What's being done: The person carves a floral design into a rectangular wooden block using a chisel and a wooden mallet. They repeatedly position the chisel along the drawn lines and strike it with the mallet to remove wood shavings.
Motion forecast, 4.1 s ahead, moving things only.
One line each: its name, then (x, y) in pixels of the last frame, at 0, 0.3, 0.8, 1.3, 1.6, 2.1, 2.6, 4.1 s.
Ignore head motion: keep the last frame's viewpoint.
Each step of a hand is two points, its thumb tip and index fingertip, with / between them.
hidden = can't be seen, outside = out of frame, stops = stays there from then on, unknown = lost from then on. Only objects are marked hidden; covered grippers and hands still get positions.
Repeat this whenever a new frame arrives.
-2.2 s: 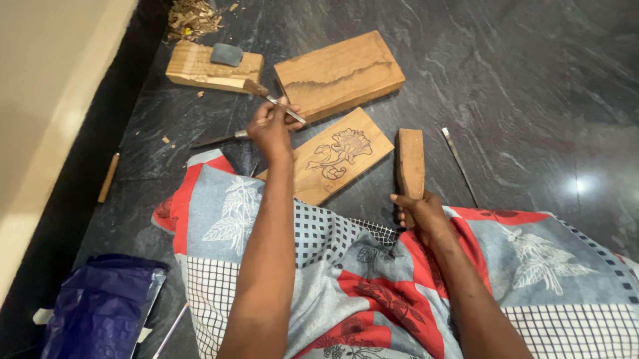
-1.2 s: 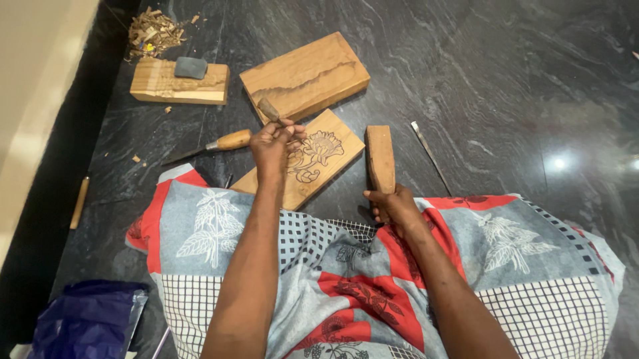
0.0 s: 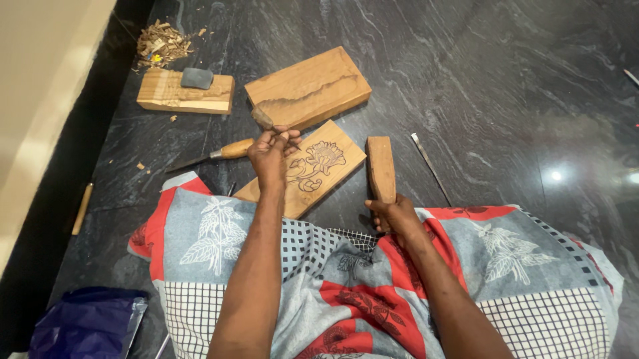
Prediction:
small chisel with dark wooden handle: (275, 130) (272, 129) (260, 131) (262, 133) (271, 128) (305, 117) (313, 122) (330, 119)
wooden mallet: (381, 177) (382, 178) (382, 177) (384, 172) (388, 162) (387, 166) (386, 165) (426, 96)
left hand: (284, 134)/(287, 127) (281, 132)/(282, 129) (269, 131)/(270, 132) (268, 131)/(272, 135) (281, 132)/(280, 128) (311, 122)/(315, 120) (317, 128)/(322, 125) (340, 132)/(340, 136)
right hand: (368, 203)/(375, 202) (368, 203)/(376, 203) (368, 204)/(375, 203) (374, 195)/(386, 194) (379, 188)/(398, 181) (379, 192)/(393, 189) (377, 194)/(392, 186) (408, 141)/(423, 129)

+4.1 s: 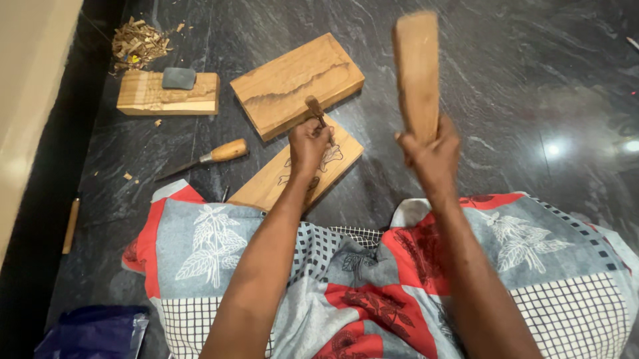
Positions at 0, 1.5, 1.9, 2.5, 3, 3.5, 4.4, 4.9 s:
wooden mallet: (418, 85) (349, 87) (371, 48) (386, 51) (400, 47) (339, 91) (397, 165) (396, 165)
right hand: (403, 134)/(417, 120) (384, 96)/(385, 82) (380, 91)/(406, 61) (387, 91)/(416, 62) (381, 75)/(418, 45) (379, 108)/(381, 91) (383, 189)/(389, 191) (381, 190)/(390, 190)

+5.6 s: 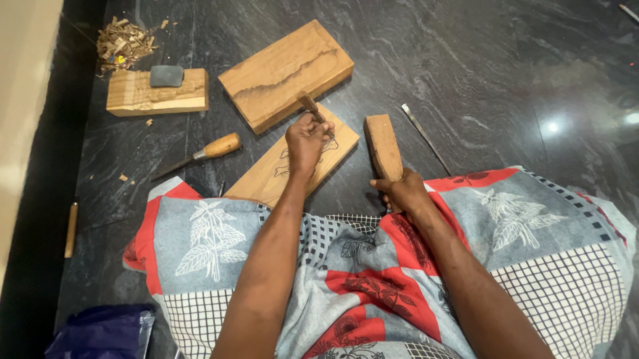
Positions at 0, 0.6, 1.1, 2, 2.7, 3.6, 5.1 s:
small chisel with dark wooden handle: (316, 112) (319, 113) (326, 115) (326, 116) (318, 113) (298, 111) (323, 127)
wooden mallet: (384, 154) (404, 111) (338, 75) (399, 28) (425, 45) (410, 94) (386, 159)
left hand: (326, 123)/(327, 122) (328, 123)/(329, 122) (332, 127)/(332, 123) (327, 127)/(330, 126) (325, 125)/(329, 124) (308, 117)/(310, 116) (333, 137)/(335, 135)
right hand: (373, 182)/(384, 180) (392, 155)/(411, 135) (378, 84)/(378, 64) (386, 42)/(400, 17) (403, 77)/(444, 49) (405, 141)/(429, 120) (374, 187)/(383, 185)

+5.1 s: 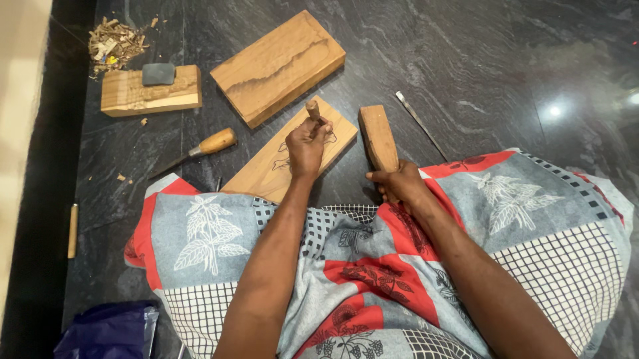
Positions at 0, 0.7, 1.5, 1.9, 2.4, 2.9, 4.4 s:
small chisel with dark wooden handle: (316, 117) (313, 119) (318, 128) (311, 120) (328, 133) (314, 121) (315, 120)
wooden mallet: (380, 146) (390, 141) (388, 121) (422, 102) (362, 130) (417, 104) (417, 93)
right hand: (370, 174)/(379, 172) (381, 169)/(388, 165) (387, 163)/(415, 145) (406, 149)/(440, 142) (383, 158)/(402, 138) (405, 149)/(437, 140) (409, 143)/(441, 131)

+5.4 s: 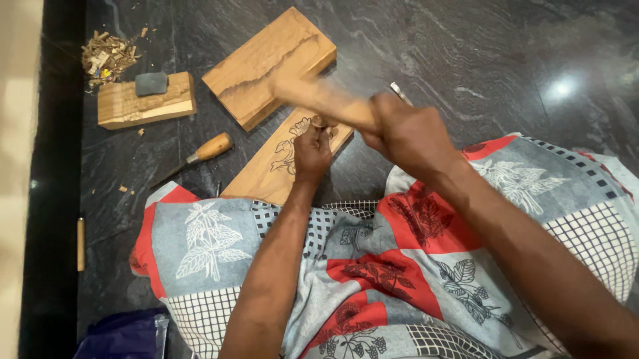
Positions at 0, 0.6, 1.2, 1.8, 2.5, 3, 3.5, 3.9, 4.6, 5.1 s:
small chisel with dark wooden handle: (319, 125) (281, 109) (283, 114) (305, 115) (308, 114) (315, 114) (326, 122) (279, 109) (287, 117) (291, 115)
wooden mallet: (332, 103) (389, 138) (380, 140) (378, 140) (377, 139) (380, 138) (360, 110) (396, 121) (381, 141) (381, 141)
left hand: (324, 130)/(331, 122) (295, 114)/(297, 113) (295, 117)/(299, 115) (316, 124)/(317, 120) (318, 123)/(320, 120) (324, 123)/(321, 122) (328, 129)/(334, 117) (280, 115)/(275, 100) (300, 124)/(301, 121) (302, 124)/(305, 120)
right hand: (363, 128)/(382, 103) (379, 157)/(385, 160) (370, 162)/(376, 165) (369, 162)/(375, 166) (368, 163)/(374, 164) (370, 159)/(376, 162) (374, 150)/(394, 130) (387, 150)/(403, 145) (370, 162)/(376, 168) (371, 163)/(377, 166)

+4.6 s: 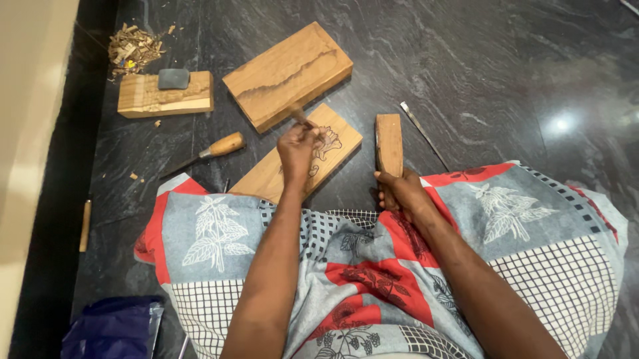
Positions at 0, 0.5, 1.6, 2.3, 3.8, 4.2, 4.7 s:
small chisel with dark wooden handle: (305, 122) (308, 120) (303, 114) (313, 116) (233, 104) (287, 113) (258, 113)
left hand: (316, 130)/(318, 127) (318, 129)/(321, 127) (315, 123)/(317, 120) (321, 127)/(325, 124) (245, 106)/(248, 107) (295, 122)/(297, 118) (272, 115)/(271, 113)

